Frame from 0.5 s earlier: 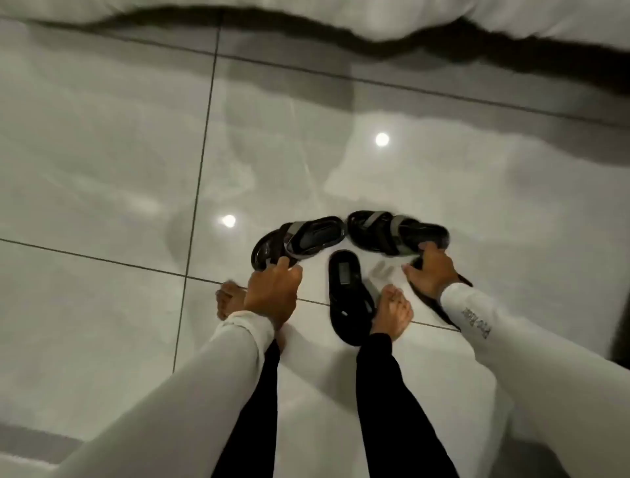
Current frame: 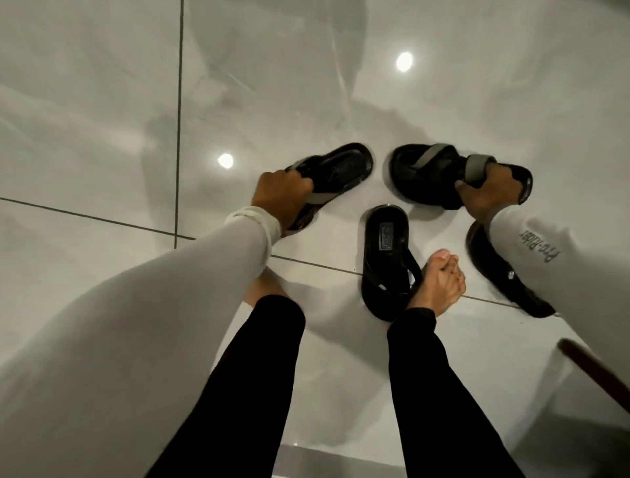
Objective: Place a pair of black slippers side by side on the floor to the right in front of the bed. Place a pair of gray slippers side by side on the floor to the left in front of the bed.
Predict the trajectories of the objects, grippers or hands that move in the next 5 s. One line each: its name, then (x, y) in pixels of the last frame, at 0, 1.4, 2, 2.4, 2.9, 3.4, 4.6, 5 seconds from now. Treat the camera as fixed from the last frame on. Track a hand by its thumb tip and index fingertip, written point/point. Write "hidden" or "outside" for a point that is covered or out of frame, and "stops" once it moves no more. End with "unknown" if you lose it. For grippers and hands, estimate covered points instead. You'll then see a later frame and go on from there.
gray-strapped slipper: (321, 183) (212, 156) (212, 156) (212, 156) (212, 156) (212, 156) (204, 143) (217, 150)
gray-strapped slipper: (458, 178) (271, 158) (271, 158) (271, 158) (271, 158) (271, 158) (271, 158) (269, 150)
black flip-flop slipper: (390, 262) (382, 265) (399, 251) (491, 181) (618, 102) outside (625, 115) (625, 115)
black flip-flop slipper: (506, 275) (521, 268) (532, 252) (596, 170) outside outside outside outside
left hand: (309, 201)/(301, 189) (403, 307)/(401, 289) (430, 281)/(424, 269) (548, 201)/(543, 190) outside outside (204, 191)/(201, 164) (194, 176)/(203, 154)
right hand: (458, 183)/(476, 176) (508, 297)/(534, 295) (517, 256)/(531, 258) (611, 220)/(611, 198) outside outside (297, 186)/(284, 151) (283, 162)/(274, 150)

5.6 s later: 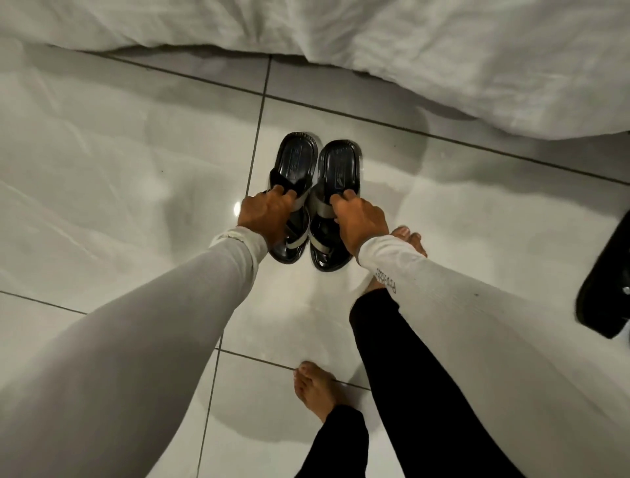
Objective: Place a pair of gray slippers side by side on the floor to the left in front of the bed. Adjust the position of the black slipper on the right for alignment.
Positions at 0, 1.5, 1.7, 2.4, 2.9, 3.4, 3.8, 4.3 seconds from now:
gray-strapped slipper: (291, 197) (297, 178) (297, 179) (298, 201) stops
gray-strapped slipper: (336, 204) (337, 194) (340, 191) (345, 193) stops
left hand: (279, 221)/(286, 199) (297, 209)/(307, 154) (297, 210)/(307, 156) (355, 246)/(368, 184) (559, 385)/(585, 322) outside outside outside
right hand: (342, 224)/(336, 206) (348, 227)/(341, 175) (342, 218)/(348, 171) (438, 257)/(461, 199) outside outside outside outside

